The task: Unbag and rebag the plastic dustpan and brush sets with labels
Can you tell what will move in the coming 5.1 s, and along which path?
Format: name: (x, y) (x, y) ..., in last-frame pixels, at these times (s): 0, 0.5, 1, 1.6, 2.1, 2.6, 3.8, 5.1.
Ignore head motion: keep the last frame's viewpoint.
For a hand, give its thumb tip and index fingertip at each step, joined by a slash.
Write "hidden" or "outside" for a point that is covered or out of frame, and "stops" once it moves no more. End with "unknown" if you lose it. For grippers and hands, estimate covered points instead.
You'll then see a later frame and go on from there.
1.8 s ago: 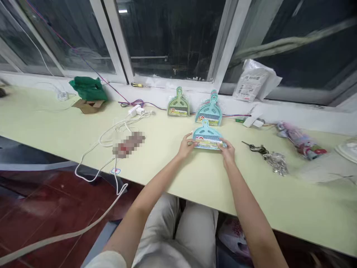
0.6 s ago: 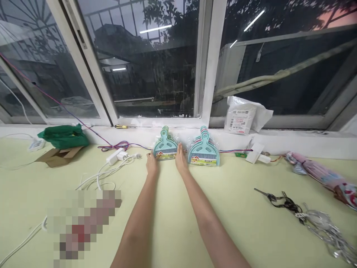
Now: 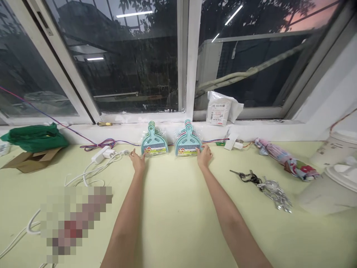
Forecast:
light blue dustpan: (189, 144) (197, 149) (185, 185) (196, 181) (205, 180) (196, 181) (181, 185) (211, 205)
small blue brush: (189, 142) (196, 146) (183, 182) (194, 178) (203, 178) (194, 178) (221, 197) (207, 205)
colorful paper label: (188, 151) (197, 158) (188, 197) (202, 190) (212, 184) (202, 186) (249, 193) (249, 193)
clear plastic bag: (189, 144) (197, 150) (186, 190) (181, 189) (145, 176) (131, 179) stops
right hand: (198, 146)/(203, 144) (214, 155)/(213, 154) (199, 198)/(198, 197) (202, 191)/(209, 189) (214, 189)/(218, 185) (204, 191)/(206, 190) (224, 184)/(221, 188) (198, 199)/(200, 197)

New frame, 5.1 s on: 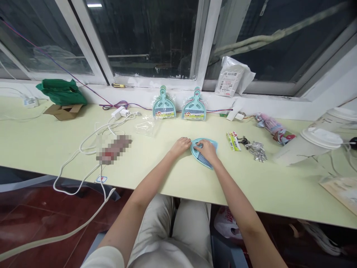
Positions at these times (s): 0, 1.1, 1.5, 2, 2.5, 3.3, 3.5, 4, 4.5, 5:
light blue dustpan: (204, 152) (185, 134) (184, 133) (187, 135) (191, 135) (196, 136) (196, 136) (196, 142) (189, 142) (192, 138)
small blue brush: (201, 152) (185, 134) (184, 133) (187, 135) (189, 133) (194, 134) (194, 134) (194, 141) (187, 141) (191, 135)
colorful paper label: (233, 141) (214, 139) (207, 142) (209, 136) (194, 138) (200, 138) (200, 139) (201, 143) (194, 145) (195, 140)
clear plastic bag: (145, 126) (145, 126) (145, 126) (145, 126) (145, 126) (152, 127) (165, 135) (164, 136) (168, 129) (175, 130)
left hand: (190, 146)/(191, 147) (179, 135)/(178, 131) (179, 135)/(177, 130) (183, 136)/(180, 131) (188, 141)/(184, 134) (161, 135)/(164, 136) (171, 138)/(174, 141) (173, 140)/(174, 141) (174, 134)/(177, 135) (182, 135)/(183, 134)
right hand: (196, 147)/(197, 146) (221, 147)/(213, 141) (205, 144)/(202, 143) (206, 136)/(206, 133) (195, 140)/(205, 132) (201, 142)/(204, 138) (201, 142)/(205, 138) (203, 146)/(206, 141) (196, 145)/(199, 142) (195, 143)/(198, 140)

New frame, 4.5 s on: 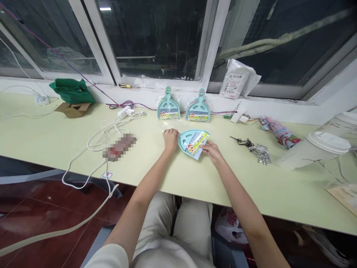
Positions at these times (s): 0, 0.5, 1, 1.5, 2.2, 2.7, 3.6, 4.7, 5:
light blue dustpan: (192, 142) (197, 138) (200, 132) (199, 133) (203, 130) (204, 130) (207, 131) (195, 131) (191, 133)
small blue brush: (191, 141) (195, 135) (199, 130) (198, 130) (202, 128) (204, 128) (207, 128) (195, 130) (190, 132)
colorful paper label: (197, 144) (199, 140) (204, 137) (206, 136) (209, 135) (209, 135) (215, 135) (196, 136) (192, 137)
clear plastic bag: (172, 129) (179, 129) (183, 128) (184, 128) (186, 127) (192, 129) (200, 130) (195, 133) (193, 136)
left hand: (178, 134)/(181, 134) (186, 134)/(187, 134) (192, 135)/(189, 130) (191, 135)/(191, 132) (186, 131)/(177, 125) (198, 135)/(200, 135) (210, 142)/(217, 136) (189, 135)/(188, 132) (185, 135)/(183, 132)
right hand: (199, 145)/(202, 142) (199, 143)/(202, 141) (202, 140)/(205, 137) (203, 139)/(206, 137) (206, 138)/(210, 135) (204, 140)/(208, 137) (207, 139)/(210, 133) (202, 138)/(198, 140) (206, 145)/(201, 143)

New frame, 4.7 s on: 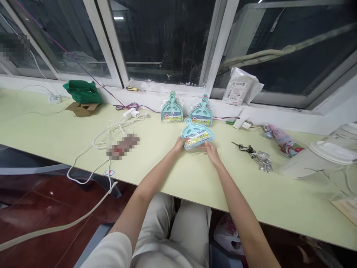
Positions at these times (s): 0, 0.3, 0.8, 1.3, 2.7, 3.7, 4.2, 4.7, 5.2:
light blue dustpan: (197, 135) (192, 137) (194, 138) (191, 139) (188, 129) (170, 109) stops
small blue brush: (196, 133) (192, 135) (193, 136) (191, 138) (188, 128) (170, 108) stops
colorful paper label: (197, 139) (193, 140) (193, 141) (190, 143) (186, 135) (170, 117) stops
clear plastic bag: (196, 136) (194, 139) (194, 140) (191, 141) (188, 130) (170, 110) stops
light blue dustpan: (201, 114) (201, 114) (201, 114) (201, 114) (201, 114) (201, 114) (200, 114) (198, 135) (199, 135)
small blue brush: (201, 112) (201, 112) (201, 112) (201, 112) (201, 112) (201, 112) (200, 113) (198, 133) (199, 134)
colorful paper label: (201, 121) (201, 121) (201, 121) (201, 121) (201, 121) (201, 121) (199, 121) (199, 140) (202, 142)
clear plastic bag: (201, 115) (201, 115) (201, 115) (201, 115) (201, 115) (201, 115) (200, 115) (199, 136) (200, 138)
left hand: (191, 138)/(189, 135) (187, 138)/(185, 135) (185, 139)/(187, 138) (182, 139)/(186, 139) (177, 135)/(175, 134) (164, 117)/(159, 113) (164, 119)/(160, 114) (189, 131)/(189, 131) (188, 134)/(186, 131)
right hand: (204, 141)/(199, 144) (207, 149)/(202, 147) (207, 146)/(207, 148) (208, 146)/(208, 147) (198, 137)/(200, 134) (186, 113)/(190, 109) (211, 120)/(211, 120) (216, 136)/(214, 135) (202, 145)/(201, 150)

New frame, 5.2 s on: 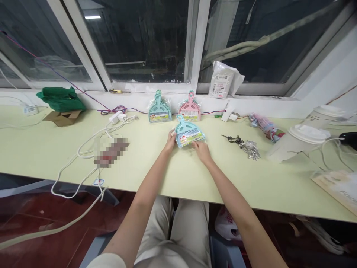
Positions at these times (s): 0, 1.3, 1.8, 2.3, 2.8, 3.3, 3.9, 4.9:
light blue dustpan: (189, 132) (195, 134) (184, 137) (199, 144) (190, 137) (184, 144) (204, 150) (193, 140)
small blue brush: (188, 131) (194, 131) (184, 137) (193, 146) (213, 142) (210, 151) (200, 151) (193, 140)
colorful paper label: (191, 138) (200, 136) (218, 134) (227, 140) (227, 140) (227, 140) (227, 140) (209, 140)
clear plastic bag: (189, 136) (143, 130) stops
left hand: (177, 132)/(176, 129) (166, 126)/(162, 122) (175, 132)/(175, 132) (189, 137)/(191, 134) (179, 133)/(180, 128) (171, 137)/(171, 139) (187, 145)/(190, 143) (187, 140)/(184, 135)
right hand: (191, 142)/(191, 147) (201, 138)/(205, 136) (215, 136)/(215, 138) (196, 138)/(196, 138) (217, 133)/(212, 138) (207, 145)/(211, 145) (195, 145)/(196, 144) (223, 140)/(222, 132)

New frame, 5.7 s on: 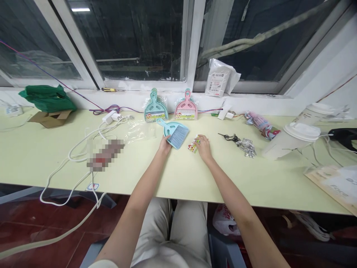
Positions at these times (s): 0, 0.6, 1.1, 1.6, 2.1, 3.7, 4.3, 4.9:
light blue dustpan: (176, 134) (178, 136) (178, 136) (188, 137) (187, 137) (185, 141) (188, 137) (192, 132)
small blue brush: (176, 134) (178, 136) (178, 136) (185, 135) (185, 135) (183, 139) (187, 135) (191, 130)
colorful paper label: (194, 144) (195, 143) (198, 141) (190, 139) (189, 140) (187, 142) (190, 138) (196, 136)
clear plastic bag: (140, 131) (140, 131) (140, 131) (140, 131) (140, 131) (162, 130) (171, 129) (178, 129)
left hand: (171, 135)/(169, 131) (173, 137)/(171, 133) (173, 137)/(171, 133) (184, 139)/(182, 135) (185, 143)/(181, 135) (171, 135)/(174, 134) (177, 132)/(174, 129) (189, 139)/(180, 132)
right hand: (195, 142)/(194, 140) (198, 143)/(198, 139) (197, 144)/(198, 140) (188, 140)/(190, 133) unknown

